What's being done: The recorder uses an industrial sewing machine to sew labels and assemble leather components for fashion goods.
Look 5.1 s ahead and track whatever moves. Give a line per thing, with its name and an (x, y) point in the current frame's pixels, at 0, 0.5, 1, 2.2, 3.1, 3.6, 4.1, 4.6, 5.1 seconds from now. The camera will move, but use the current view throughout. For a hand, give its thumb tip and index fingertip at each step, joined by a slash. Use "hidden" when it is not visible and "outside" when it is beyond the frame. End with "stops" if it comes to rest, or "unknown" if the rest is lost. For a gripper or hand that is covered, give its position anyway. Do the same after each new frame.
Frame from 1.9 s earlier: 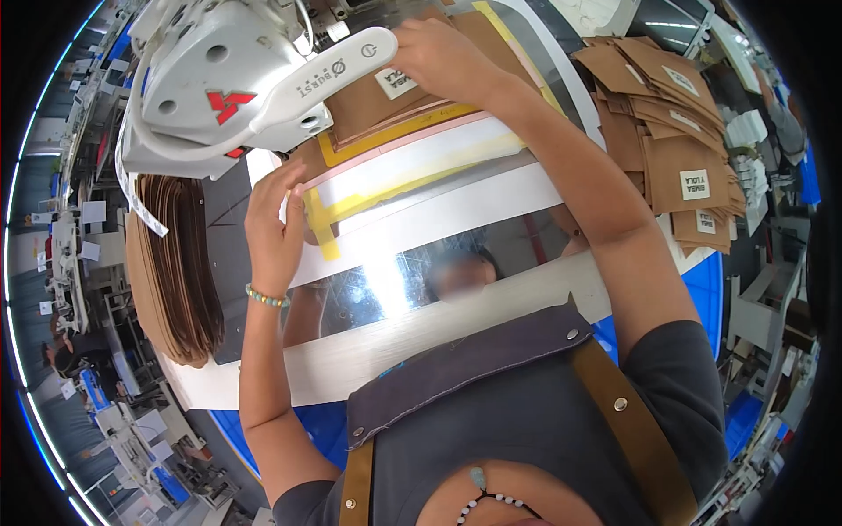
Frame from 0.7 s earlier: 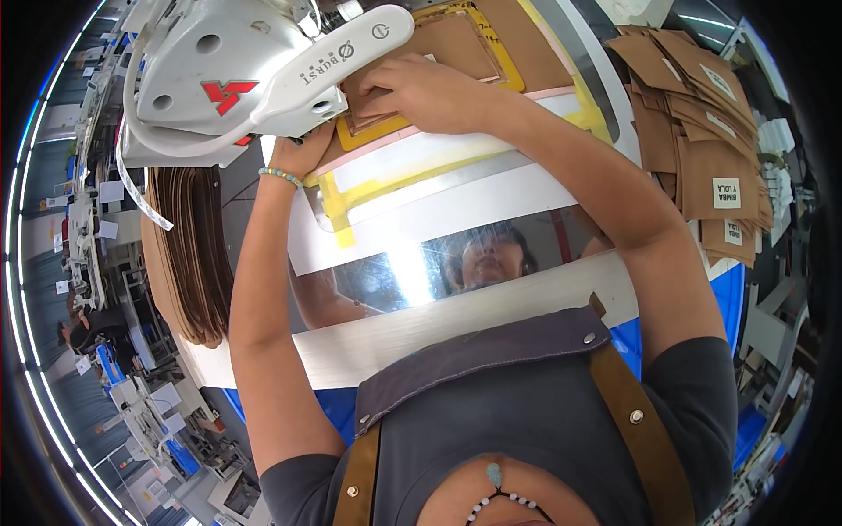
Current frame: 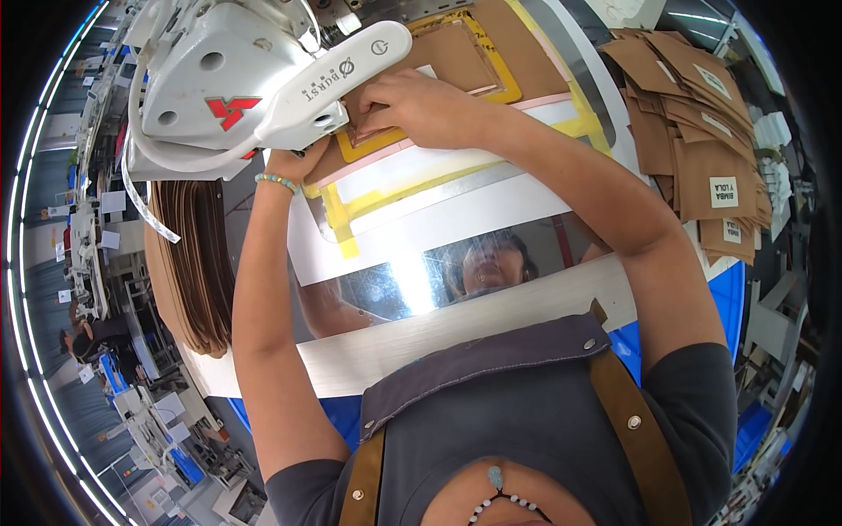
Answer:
brown pocket piece with white label: (418, 79) (416, 72) (417, 65) (440, 143) (446, 139) (439, 138) (416, 146) (380, 158) (349, 170)
large brown leather panel: (429, 74) (429, 74) (429, 74) (429, 74) (429, 151) (425, 149) (403, 157) (372, 169) (342, 181)
left hand: (325, 130)/(324, 104) (323, 135)/(319, 106) (320, 136)/(316, 110) (352, 189)/(357, 170) (397, 176)/(396, 140) (393, 173)/(394, 135) (378, 177)/(373, 143) (385, 178)/(391, 140) (369, 179)/(374, 143)
right hand: (389, 121)/(365, 129) (383, 119)/(361, 126) (381, 113)/(361, 120) (435, 130)/(411, 127) (516, 119)/(462, 98) (500, 120)/(448, 103) (481, 128)/(434, 110) (445, 143)/(406, 121) (413, 154)/(389, 128)

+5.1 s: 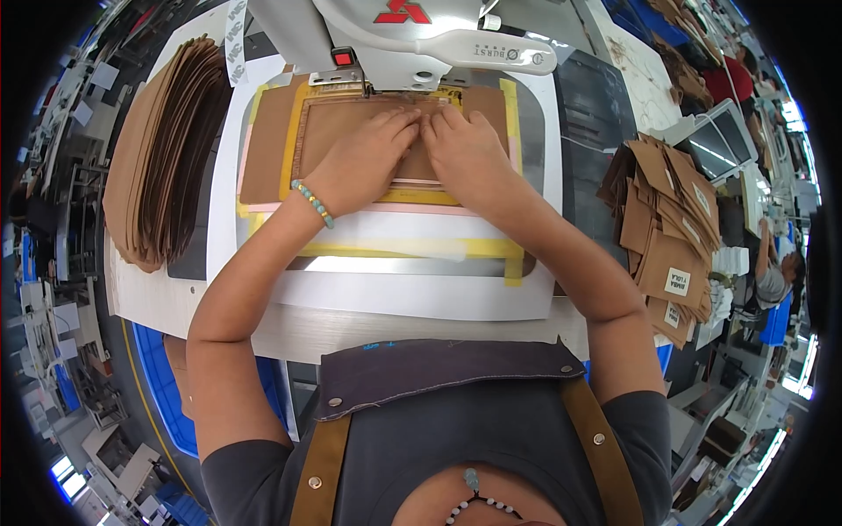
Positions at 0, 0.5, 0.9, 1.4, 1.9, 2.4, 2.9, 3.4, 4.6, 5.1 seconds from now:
brown pocket piece with white label: (375, 138) (349, 139) (346, 138) (347, 135) (347, 120) (346, 97) (350, 88) (355, 87) (355, 87) (460, 81)
large brown leather panel: (372, 142) (346, 144) (346, 143) (347, 140) (350, 125) (349, 103) (353, 93) (361, 93) (466, 94) (458, 87)
left hand: (394, 154)/(416, 124) (378, 150)/(396, 126) (367, 197)/(389, 168) (372, 194)/(401, 174) (379, 175)/(403, 156) (387, 139)/(406, 122) (374, 111)/(386, 99) (289, 113)/(300, 101) (349, 98)/(349, 80) (369, 85)/(351, 49)
right hand: (442, 151)/(432, 120) (443, 170)/(436, 142) (454, 166)/(427, 140) (443, 175)/(417, 154) (496, 145)/(480, 130) (498, 161)/(481, 147) (568, 399)/(557, 386) (550, 411)/(539, 396) (505, 194)/(501, 181) (466, 172)/(464, 155)

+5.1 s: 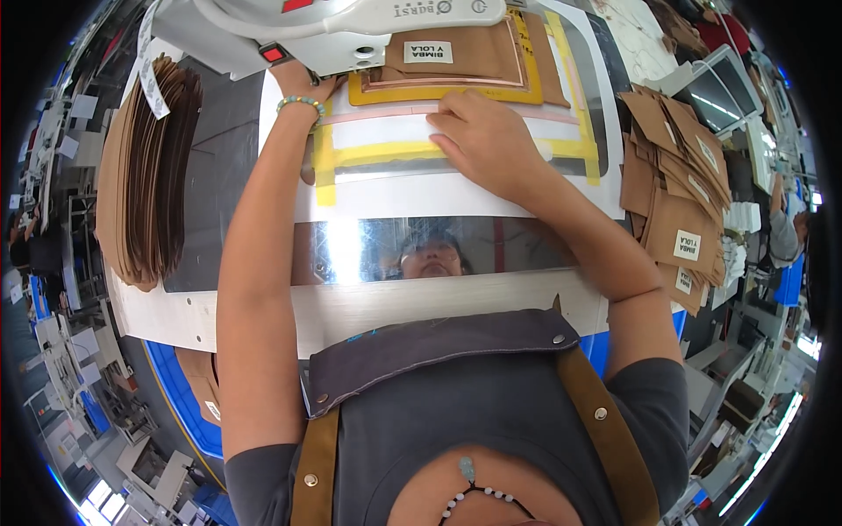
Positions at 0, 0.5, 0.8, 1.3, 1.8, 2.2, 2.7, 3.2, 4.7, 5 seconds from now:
brown pocket piece with white label: (429, 49) (179, 184) (180, 357) (226, 383) (205, 384) (214, 405) stops
large brown leather panel: (429, 55) (182, 196) (173, 341) (222, 369) (207, 366) (198, 386) stops
small white backing sheet: hidden hidden hidden hidden hidden hidden (434, 111) (430, 126) (445, 71) (442, 70)
left hand: (336, 67)/(312, 35) (115, 230)/(109, 216) (149, 410)/(142, 406) (242, 428)/(239, 430) (227, 384)/(201, 385) (198, 363)/(177, 357) outside (400, 114)/(415, 126) (362, 139)/(351, 102) (362, 139)/(350, 103)
right hand: (441, 144)/(438, 127) (453, 128)/(449, 117) (456, 120)/(451, 109) unknown

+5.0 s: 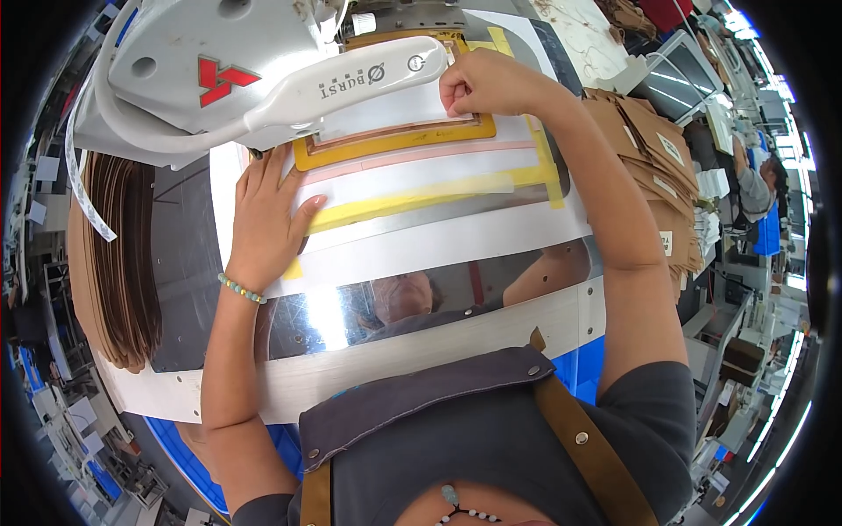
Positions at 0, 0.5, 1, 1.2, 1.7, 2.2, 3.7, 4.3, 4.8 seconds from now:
small white backing sheet: (388, 110) (386, 112) (359, 117) (348, 117) (382, 110) stops
large brown leather panel: hidden hidden hidden hidden (91, 294) (81, 281) (182, 259) (190, 244) (204, 221)
left hand: (317, 197)/(300, 160) (316, 195)/(297, 158) (321, 195)/(306, 157) (326, 193)/(308, 155) (138, 187)/(128, 176) (86, 225)/(87, 223) (234, 295)/(227, 284) (232, 292)/(233, 259) (193, 323)/(186, 310)
right hand: (458, 110)/(460, 110) (465, 107)/(464, 112) (419, 108)/(373, 117) (389, 121)/(337, 134) (490, 89)/(464, 77) (487, 91)/(466, 83) (333, 238)/(305, 234) (309, 234)/(292, 231) (320, 211)/(309, 206)

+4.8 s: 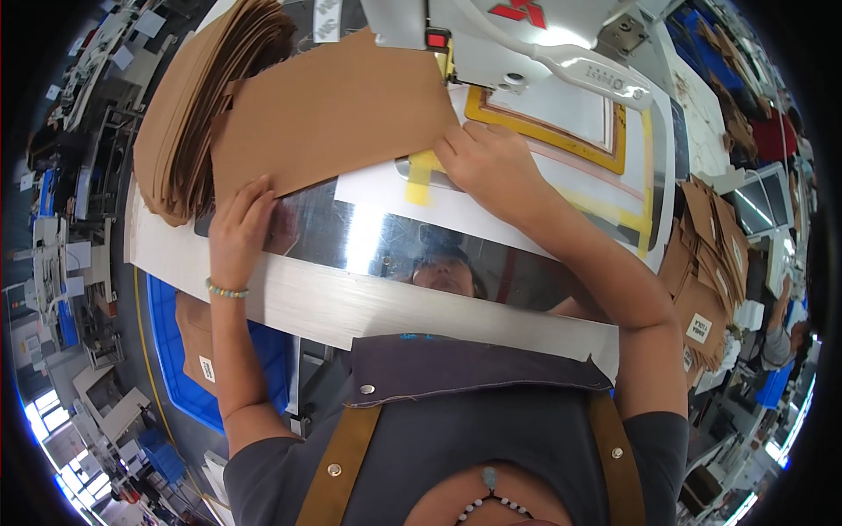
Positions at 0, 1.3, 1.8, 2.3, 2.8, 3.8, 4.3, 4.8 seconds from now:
large brown leather panel: (335, 116) (551, 108) (550, 107) (543, 105) stops
left hand: (265, 205)/(267, 188) (408, 114)/(429, 97) (397, 121)/(416, 106) (400, 140)/(420, 102) (410, 144)/(423, 106) (392, 140)/(410, 106) (441, 174)/(463, 145) (512, 266)/(536, 243)
right hand: (456, 161)/(450, 152) (643, 198)/(644, 190) (639, 200)/(640, 191) (625, 212)/(632, 181) (627, 211)/(631, 180) (635, 213)/(642, 189) (687, 237)/(691, 219) (690, 244)/(698, 228)

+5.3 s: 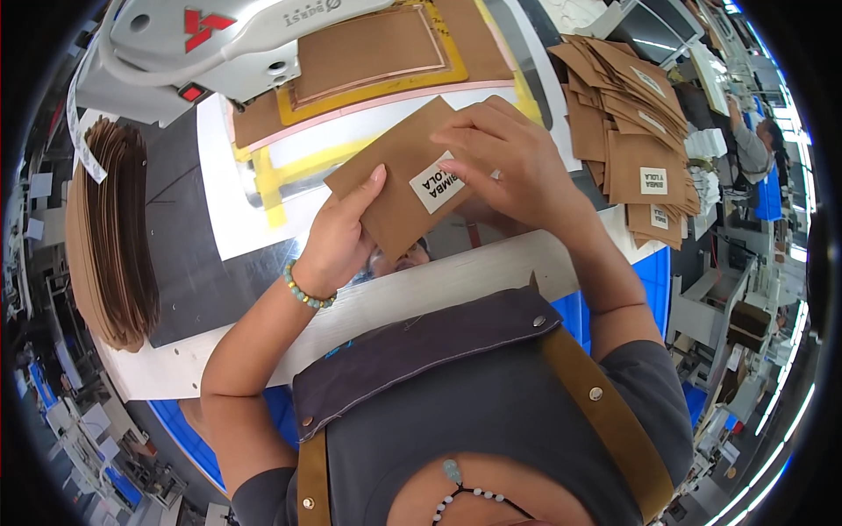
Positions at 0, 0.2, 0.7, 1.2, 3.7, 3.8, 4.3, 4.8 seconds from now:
brown pocket piece with white label: (410, 178) (398, 187) (376, 183) (346, 160) (363, 50) (363, 50) (366, 45) (370, 39)
left hand: (378, 169)/(398, 161) (365, 173)/(388, 165) (293, 155)/(336, 126) (244, 148)/(295, 113) (269, 104)/(269, 79) (264, 107)/(263, 82) (258, 108)/(259, 80) (256, 103)/(260, 76)
right hand: (444, 178)/(445, 155) (433, 188)/(431, 167) (407, 152)/(418, 140) (369, 173)/(372, 159) (331, 87)/(300, 103) (332, 87)/(300, 102) (330, 85)/(301, 98) (325, 88)/(300, 97)

